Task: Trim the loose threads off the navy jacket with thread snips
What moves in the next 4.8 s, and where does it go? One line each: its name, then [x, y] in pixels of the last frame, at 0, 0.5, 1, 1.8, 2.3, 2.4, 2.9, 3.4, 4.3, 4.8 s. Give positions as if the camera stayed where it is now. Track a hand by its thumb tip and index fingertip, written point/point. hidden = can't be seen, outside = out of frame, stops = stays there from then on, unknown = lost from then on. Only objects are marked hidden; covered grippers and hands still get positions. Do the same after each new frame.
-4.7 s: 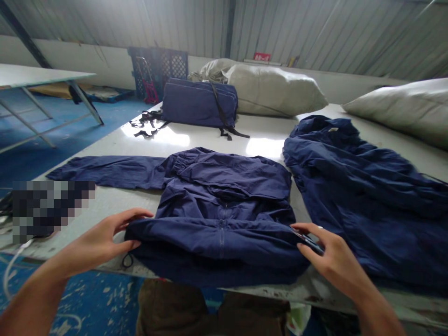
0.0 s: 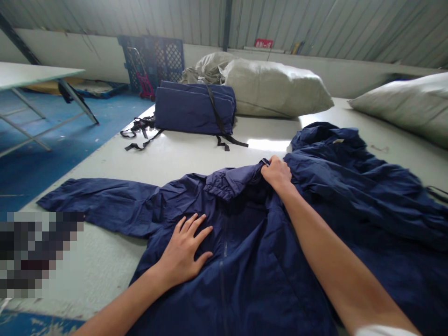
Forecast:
navy hooded jacket: [224, 252] [225, 240] [226, 239] [228, 233] [226, 230] [226, 231] [228, 243] [229, 259] [228, 258] [228, 253]
thread snips: [265, 162] [255, 200] [256, 189] [271, 184] [242, 193] [234, 201] [237, 225] [239, 236] stops
left hand: [208, 249]/[213, 228] [223, 197]/[230, 184] [223, 192]/[229, 190] [220, 190]/[219, 177] [221, 189]/[221, 178] [220, 190]/[221, 178] [222, 198]/[225, 188] [222, 207]/[226, 196] [232, 305]/[233, 307] [226, 321]/[224, 329]
right hand: [262, 166]/[269, 162] [245, 197]/[248, 194] [249, 191]/[253, 186] [266, 182]/[270, 177] [238, 188]/[236, 184] [227, 196]/[228, 184] [228, 219]/[231, 202] [228, 230]/[232, 212] stops

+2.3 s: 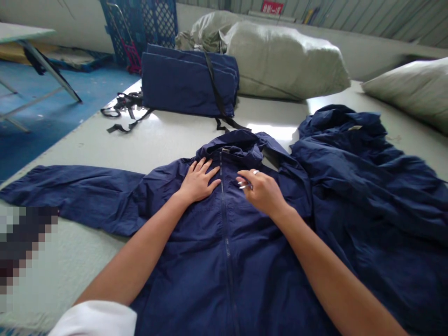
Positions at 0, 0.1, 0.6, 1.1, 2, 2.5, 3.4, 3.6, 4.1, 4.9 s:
navy hooded jacket: [225, 226] [226, 226] [228, 240] [229, 256] [228, 257] [227, 250] [229, 256] [229, 257] [225, 273] [226, 253]
thread snips: [245, 186] [235, 194] [238, 220] [239, 233] [240, 229] [240, 230] [240, 231] [241, 236] [238, 280] [246, 205]
left hand: [220, 180]/[220, 168] [220, 181]/[220, 168] [221, 190]/[225, 178] [221, 201]/[226, 188] [232, 312]/[234, 315] [226, 335]/outside [223, 274]/[217, 280] [227, 220]/[230, 221] [217, 205]/[222, 196] [217, 197]/[222, 187]
right hand: [241, 180]/[238, 174] [227, 189]/[228, 175] [227, 214]/[232, 195] [228, 227]/[232, 206] [228, 225]/[233, 206] [229, 225]/[233, 206] [230, 225]/[233, 207] [231, 228]/[234, 210] [229, 263]/[230, 240] [240, 200]/[237, 191]

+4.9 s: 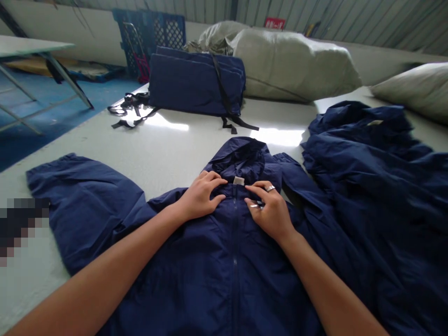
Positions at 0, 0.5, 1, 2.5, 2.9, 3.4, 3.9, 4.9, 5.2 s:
navy hooded jacket: [234, 259] [235, 252] [233, 250] [236, 262] stops
thread snips: [256, 204] [257, 207] [262, 223] [266, 196] [265, 217] [262, 219] [261, 220] [266, 224] [266, 224]
left hand: [224, 194]/[229, 184] [230, 196]/[229, 193] [233, 183]/[229, 193] [249, 210]/[246, 205] [251, 215]/[251, 212] [252, 219]/[252, 214] stops
right hand: [249, 198]/[245, 188] [248, 195]/[241, 191] [245, 204]/[246, 191] [259, 198]/[256, 203] [257, 221]/[254, 211] stops

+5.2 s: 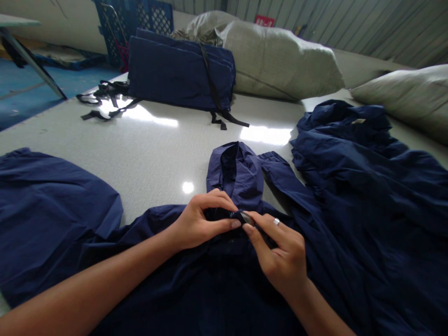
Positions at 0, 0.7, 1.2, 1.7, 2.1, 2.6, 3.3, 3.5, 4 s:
thread snips: [256, 227] [256, 226] [256, 226] [256, 227] [264, 221] [271, 232] [268, 236] [276, 233] [262, 230]
left hand: [242, 225]/[241, 218] [242, 225]/[242, 219] [242, 225]/[242, 219] [245, 225]/[242, 219] [241, 221]/[242, 217] [226, 215]/[241, 222] [236, 225]/[238, 225] [244, 235]/[244, 231] [246, 235]/[245, 213]
right hand: [249, 225]/[242, 215] [248, 224]/[242, 215] [248, 225]/[241, 216] [248, 225]/[242, 217] [253, 220]/[250, 209] [253, 227]/[251, 208] [247, 226]/[246, 229] [250, 221]/[250, 224] [238, 229]/[242, 225]

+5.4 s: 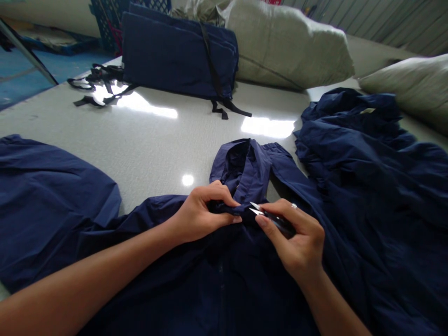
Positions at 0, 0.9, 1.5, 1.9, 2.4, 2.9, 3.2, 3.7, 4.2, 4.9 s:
thread snips: [270, 217] [261, 220] [261, 221] [261, 222] [261, 222] [270, 213] [270, 208] [268, 220] [277, 214] [274, 207]
left hand: [244, 219]/[239, 214] [242, 220]/[243, 218] [240, 220]/[243, 219] [240, 221]/[243, 218] [238, 221]/[242, 218] [242, 223]/[244, 215] [247, 233]/[247, 199] [248, 236]/[252, 210] [241, 204]/[237, 213] [246, 223]/[236, 220]
right hand: [257, 214]/[257, 214] [253, 220]/[253, 217] [255, 220]/[253, 219] [255, 220]/[253, 218] [256, 220]/[253, 219] [261, 213]/[262, 214] [261, 206]/[256, 207] [251, 216]/[249, 210] [259, 209]/[257, 210] [257, 205]/[255, 209]

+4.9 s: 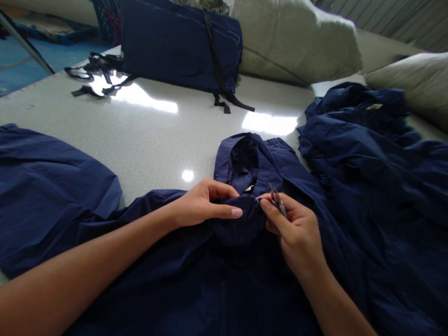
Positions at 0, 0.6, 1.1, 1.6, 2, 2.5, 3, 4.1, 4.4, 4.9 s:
thread snips: [278, 202] [268, 222] [287, 210] [276, 219] [261, 223] [260, 224] [260, 224] [257, 226] stops
left hand: [249, 217]/[238, 214] [247, 213]/[242, 213] [248, 218]/[247, 205] [242, 212]/[248, 200] [240, 216]/[244, 204] [241, 221]/[247, 209] [241, 221]/[247, 209] [241, 212]/[232, 211] [241, 211]/[232, 213] [242, 212]/[234, 216]
right hand: [260, 199]/[257, 203] [244, 220]/[251, 210] [271, 200]/[270, 211] [263, 217]/[259, 208] [253, 223]/[256, 221] [250, 224]/[252, 224] [251, 223]/[252, 224] [249, 225]/[252, 227] stops

